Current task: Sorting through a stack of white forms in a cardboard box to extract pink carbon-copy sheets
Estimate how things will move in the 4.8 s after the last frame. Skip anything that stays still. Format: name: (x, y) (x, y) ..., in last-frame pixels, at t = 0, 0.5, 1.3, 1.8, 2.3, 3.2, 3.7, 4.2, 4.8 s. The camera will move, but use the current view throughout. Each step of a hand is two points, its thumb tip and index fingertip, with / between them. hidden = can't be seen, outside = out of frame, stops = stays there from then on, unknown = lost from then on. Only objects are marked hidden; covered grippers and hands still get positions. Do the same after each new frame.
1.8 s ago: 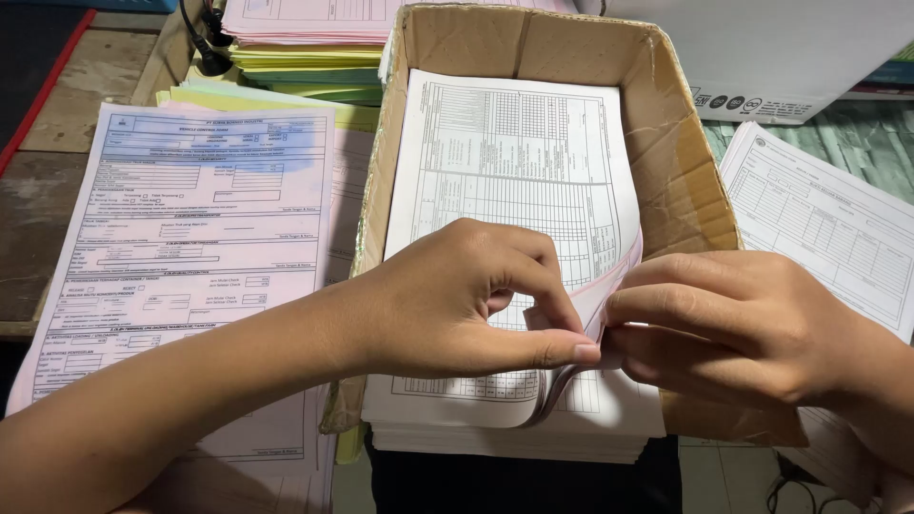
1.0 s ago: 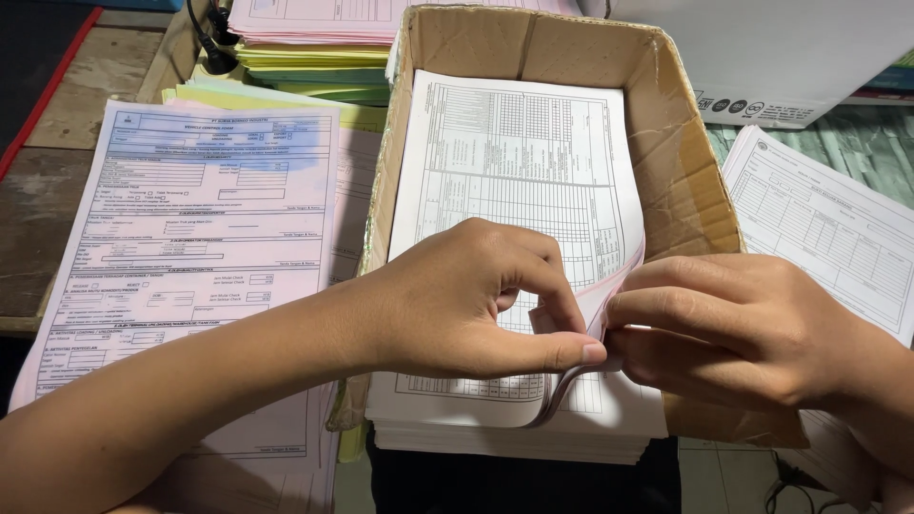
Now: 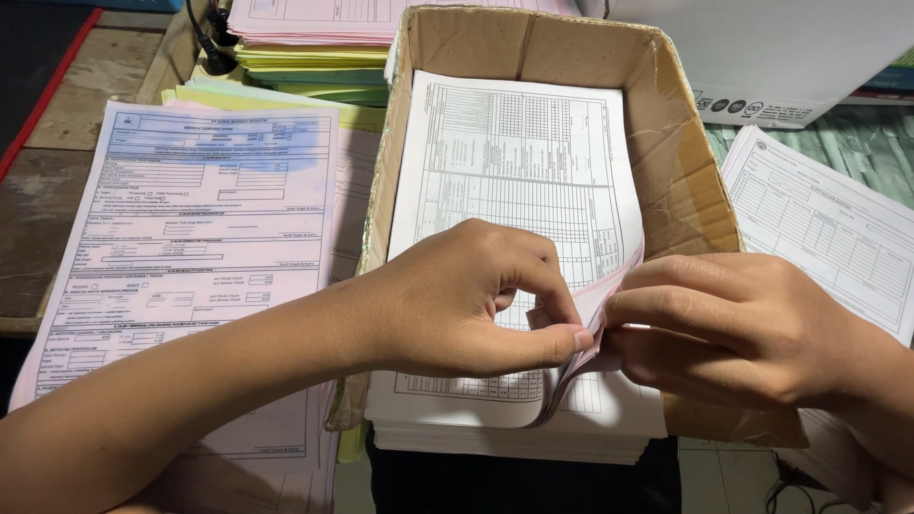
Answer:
left hand: (587, 344)/(577, 351) (586, 346)/(579, 351) (561, 344)/(560, 349) (543, 338)/(529, 331) (541, 336)/(569, 325) (579, 382)/(589, 355) (565, 344)/(556, 341) (562, 361)/(514, 353) (576, 396)/(566, 365)
right hand: (626, 353)/(613, 318) (621, 353)/(630, 331) (628, 369)/(624, 323) (633, 353)/(621, 314) (620, 365)/(623, 322) (631, 364)/(636, 334) (638, 363)/(658, 345) (640, 364)/(626, 318) (627, 356)/(641, 340)

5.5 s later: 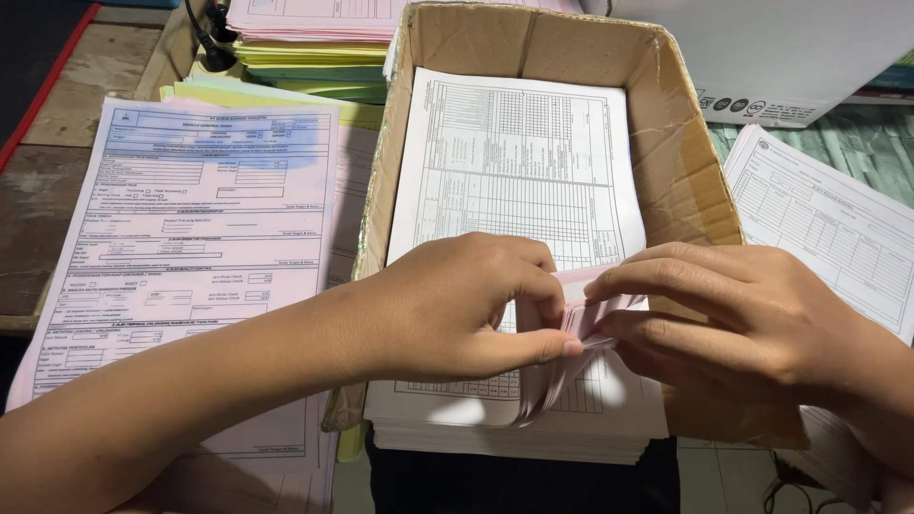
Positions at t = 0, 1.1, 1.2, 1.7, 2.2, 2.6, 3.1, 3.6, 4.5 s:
left hand: (574, 350)/(550, 344) (555, 295)/(567, 267) (560, 296)/(573, 291) (583, 351)/(589, 338) (571, 329)/(563, 322) (572, 344)/(576, 335) (584, 318)/(580, 350) (567, 331)/(554, 350) (533, 332)/(556, 328)
right hand: (620, 342)/(623, 319) (617, 324)/(618, 311) (608, 325)/(617, 313) (618, 345)/(621, 321) (617, 343)/(632, 320) (618, 349)/(626, 331) (621, 346)/(622, 331) (628, 359)/(629, 329) (638, 358)/(633, 311)

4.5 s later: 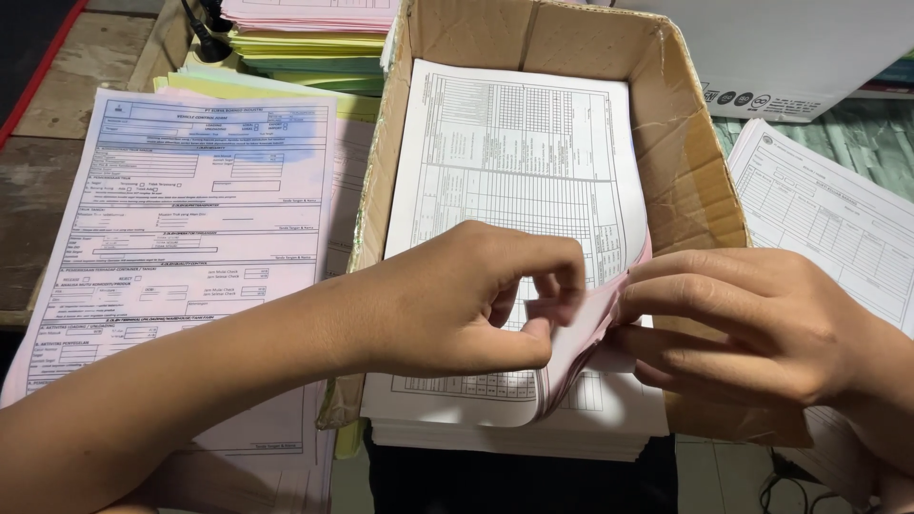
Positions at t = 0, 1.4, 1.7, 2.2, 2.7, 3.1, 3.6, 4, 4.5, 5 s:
left hand: (534, 331)/(558, 327) (540, 310)/(573, 325) (568, 331)/(548, 343) (570, 348)/(544, 330) (580, 337)/(541, 325) (549, 311)/(565, 275) (578, 364)/(581, 344) (579, 364)/(590, 350) (563, 353)/(587, 348) (576, 375)/(585, 352)
right hand: (641, 358)/(637, 309) (629, 341)/(638, 317) (622, 331)/(623, 313) (616, 342)/(626, 325) (626, 339)/(627, 321) (637, 343)/(652, 325) (650, 361)/(637, 327) (651, 359)/(647, 336) (652, 361)/(623, 315) (652, 370)/(648, 339)

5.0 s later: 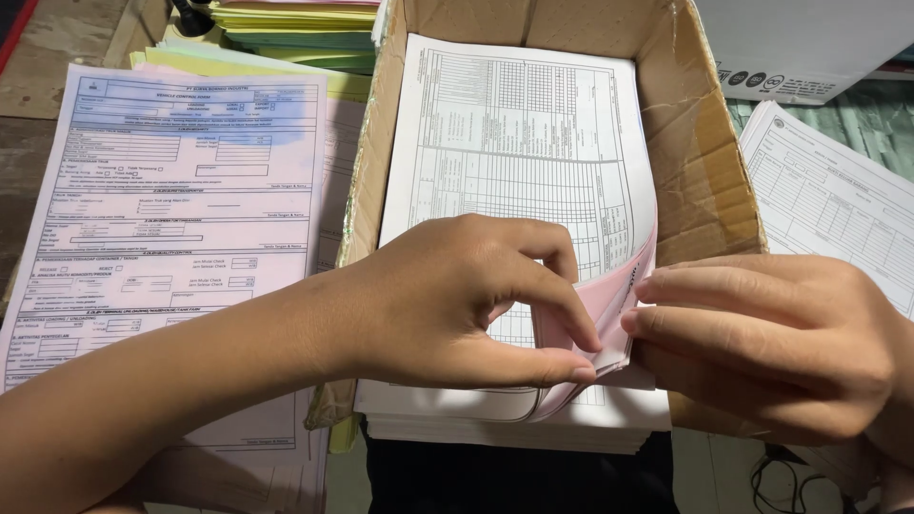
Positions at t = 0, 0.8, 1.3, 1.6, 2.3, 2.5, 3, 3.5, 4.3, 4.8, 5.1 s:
left hand: (584, 377)/(592, 351) (588, 374)/(595, 351) (589, 368)/(597, 348) (578, 339)/(579, 340) (585, 341)/(580, 335) (586, 314)/(571, 341) (559, 316)/(573, 331) (567, 317)/(559, 345) (575, 327)/(559, 336) (548, 319)/(570, 294) (587, 369)/(584, 343)
right hand: (662, 369)/(658, 336) (670, 384)/(650, 349) (669, 376)/(647, 342) (660, 380)/(639, 337) (647, 362)/(634, 334) (656, 375)/(625, 336) (660, 391)/(628, 341) (658, 396)/(657, 348) (649, 386)/(653, 351) (650, 388)/(637, 347) (650, 358)/(625, 302)

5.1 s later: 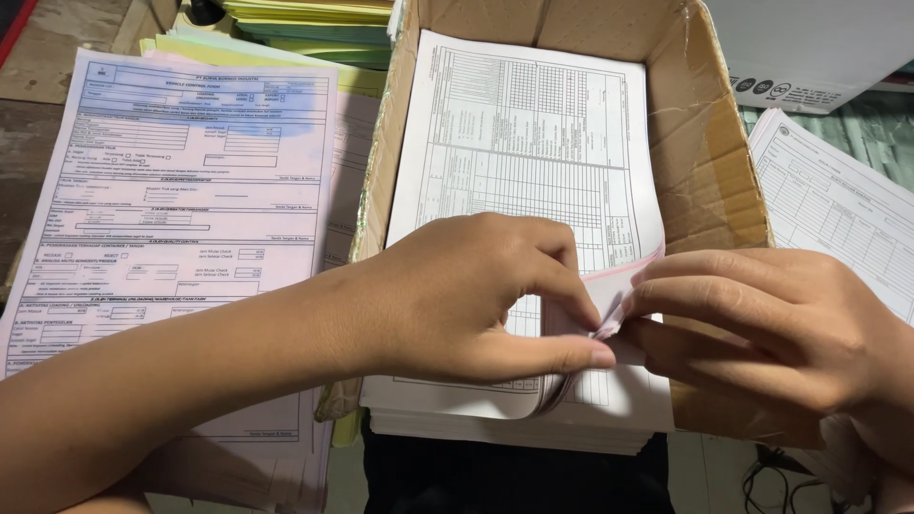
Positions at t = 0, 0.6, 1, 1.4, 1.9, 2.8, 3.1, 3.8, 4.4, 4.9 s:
left hand: (600, 365)/(595, 341) (588, 331)/(556, 312) (598, 337)/(539, 322) (557, 301)/(589, 307) (591, 315)/(590, 325) (593, 306)/(582, 315) (602, 324)/(588, 327) (581, 330)/(604, 312) (595, 342)/(602, 333) (590, 337)/(570, 331)
right hand: (659, 357)/(636, 301) (623, 343)/(632, 323) (641, 351)/(661, 323) (650, 351)/(645, 299) (651, 352)/(648, 296) (664, 360)/(652, 299) (662, 359)/(650, 300) (638, 350)/(641, 322) (653, 359)/(659, 316) (657, 364)/(650, 308)

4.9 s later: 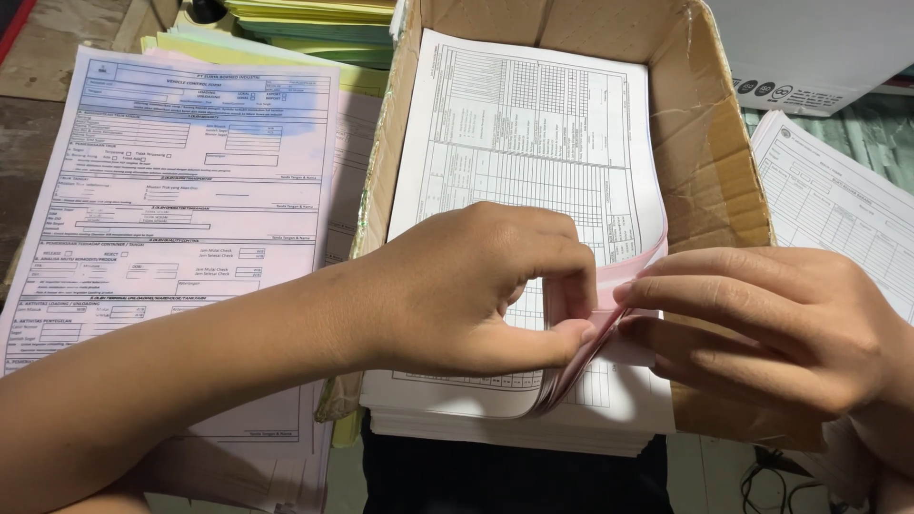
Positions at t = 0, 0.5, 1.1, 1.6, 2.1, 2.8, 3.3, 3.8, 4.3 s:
left hand: (593, 336)/(572, 330) (579, 333)/(568, 317) (575, 331)/(610, 301) (609, 346)/(609, 338) (593, 331)/(604, 322) (589, 321)/(597, 315) (604, 320)/(581, 319) (603, 319)/(590, 332) (593, 309)/(581, 327)
right hand: (660, 363)/(652, 307) (660, 360)/(650, 305) (650, 350)/(646, 309) (672, 352)/(636, 291) (693, 339)/(636, 287) (662, 364)/(653, 324) (654, 357)/(661, 321) (685, 348)/(637, 293) (683, 352)/(637, 291)

